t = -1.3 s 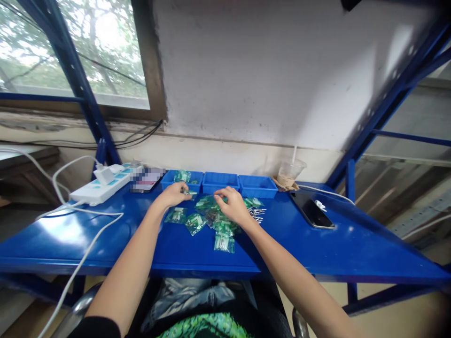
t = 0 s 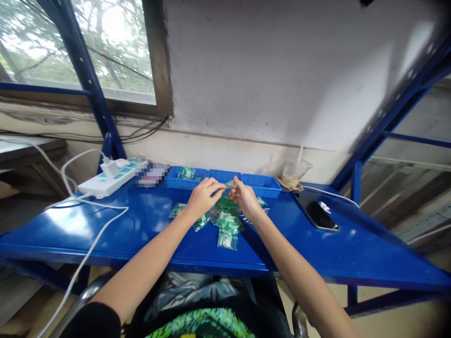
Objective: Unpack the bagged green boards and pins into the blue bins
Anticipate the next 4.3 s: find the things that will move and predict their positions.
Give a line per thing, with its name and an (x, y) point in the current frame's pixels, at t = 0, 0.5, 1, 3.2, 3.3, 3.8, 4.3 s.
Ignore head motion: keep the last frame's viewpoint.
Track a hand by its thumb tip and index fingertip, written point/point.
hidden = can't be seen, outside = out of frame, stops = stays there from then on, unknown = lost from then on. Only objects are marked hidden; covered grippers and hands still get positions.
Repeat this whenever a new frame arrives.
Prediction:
small clear bag of green boards and pins: (229, 188) (215, 184) (229, 182) (229, 180) (228, 176) (229, 186) (238, 140)
left hand: (223, 190)/(226, 189) (212, 177)/(215, 185) (222, 185)/(225, 190) unknown
right hand: (234, 178)/(230, 190) (224, 192)/(217, 186) (231, 182)/(230, 190) (234, 180)/(229, 185) (234, 181)/(228, 180) (233, 180)/(227, 188) (241, 152)/(238, 141)

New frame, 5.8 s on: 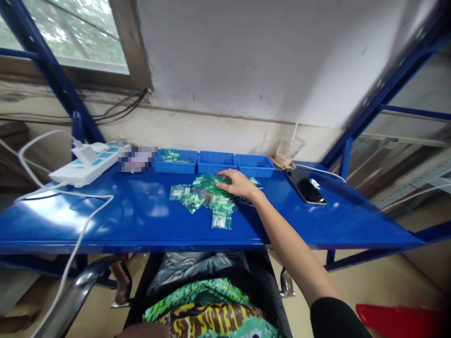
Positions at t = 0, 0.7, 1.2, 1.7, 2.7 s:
small clear bag of green boards and pins: (221, 179) (223, 173) (215, 157) (221, 164) (224, 164)
right hand: (217, 185)/(217, 174) (221, 175)/(221, 170) (220, 170)/(219, 167) (224, 164)/(228, 165) (228, 161)/(224, 163)

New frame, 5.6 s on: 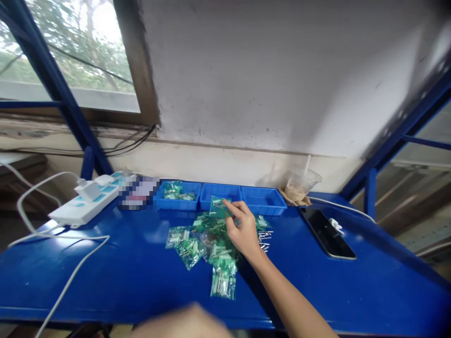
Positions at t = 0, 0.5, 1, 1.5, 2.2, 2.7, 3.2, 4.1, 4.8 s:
small clear bag of green boards and pins: (218, 206) (219, 201) (224, 206) (216, 204) (221, 204) (224, 197) (215, 203) (218, 203) (225, 197)
right hand: (231, 216)/(222, 200) (225, 215)/(219, 204) (230, 207)/(229, 213) (229, 214)/(219, 209) (226, 211)/(219, 204) (230, 195)/(226, 205) (229, 208)/(221, 203) (228, 209)/(224, 203) (229, 203)/(229, 206)

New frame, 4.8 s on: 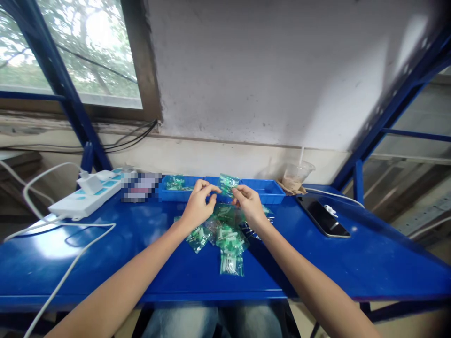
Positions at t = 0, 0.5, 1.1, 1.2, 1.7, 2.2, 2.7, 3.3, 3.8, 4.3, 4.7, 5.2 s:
small clear bag of green boards and pins: (228, 185) (219, 192) (218, 189) (215, 189) (218, 187) (225, 189) (223, 187) (214, 188) (212, 201) (212, 201) (211, 204) (224, 191)
left hand: (217, 193)/(221, 193) (216, 189)/(216, 189) (212, 182)/(220, 198) (212, 183)/(217, 197) (214, 188)/(214, 193) (217, 190)/(221, 197) (214, 190)/(218, 189) (208, 182)/(214, 194) (209, 194)/(206, 193) (208, 195)/(210, 196) (213, 206)/(207, 204) (216, 200)/(223, 198)
right hand: (232, 188)/(232, 192) (232, 189)/(226, 192) (228, 195)/(222, 195) (227, 198)/(218, 198) (231, 196)/(222, 195) (230, 191)/(227, 197) (230, 189)/(225, 193) (227, 196)/(220, 194) (236, 197)/(227, 188) (234, 199)/(227, 196) (218, 205)/(221, 207) (231, 191)/(235, 182)

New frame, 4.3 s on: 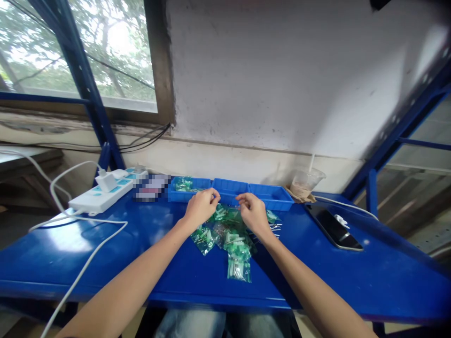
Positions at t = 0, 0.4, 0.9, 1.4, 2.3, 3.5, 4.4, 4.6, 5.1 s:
small clear bag of green boards and pins: (221, 207) (220, 207) (234, 195) (229, 191) (218, 183) (223, 199) (231, 193) (240, 198) (226, 195)
left hand: (217, 198)/(218, 199) (221, 210)/(215, 207) (225, 203)/(232, 201) (225, 192)/(225, 191) (213, 187)/(214, 185) (218, 195)/(218, 196) (224, 192)/(229, 192) (230, 204)/(240, 202) (220, 187)/(224, 198)
right hand: (243, 203)/(235, 200) (227, 208)/(229, 211) (241, 195)/(244, 186) (240, 200)/(233, 197) (241, 199)/(233, 195) (237, 194)/(234, 200) (239, 194)/(234, 200) (242, 191)/(241, 199) (239, 200)/(231, 199)

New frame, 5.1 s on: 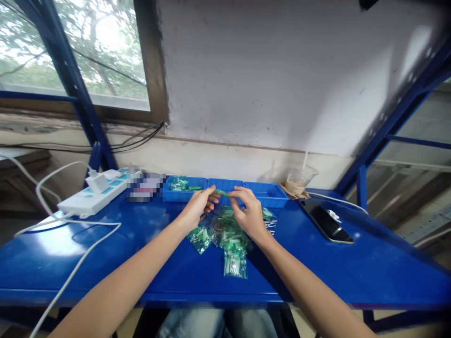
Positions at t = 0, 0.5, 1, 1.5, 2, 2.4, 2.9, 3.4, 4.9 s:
small clear bag of green boards and pins: (221, 193) (232, 192) (220, 192) (233, 196) (222, 197) (234, 193) (221, 199) (235, 196) (223, 194)
left hand: (215, 186)/(219, 197) (224, 198)/(232, 199) (214, 183)/(219, 196) (221, 202)/(231, 200) (216, 190)/(219, 197) (225, 201)/(233, 200) (217, 189)/(219, 197) (231, 203)/(234, 202) (221, 191)/(221, 193)
right hand: (235, 199)/(227, 197) (241, 186)/(239, 198) (233, 199)/(225, 197) (240, 189)/(236, 200) (230, 201)/(224, 196) (241, 188)/(235, 199) (233, 205)/(222, 196) (238, 190)/(235, 200) (230, 204)/(223, 203)

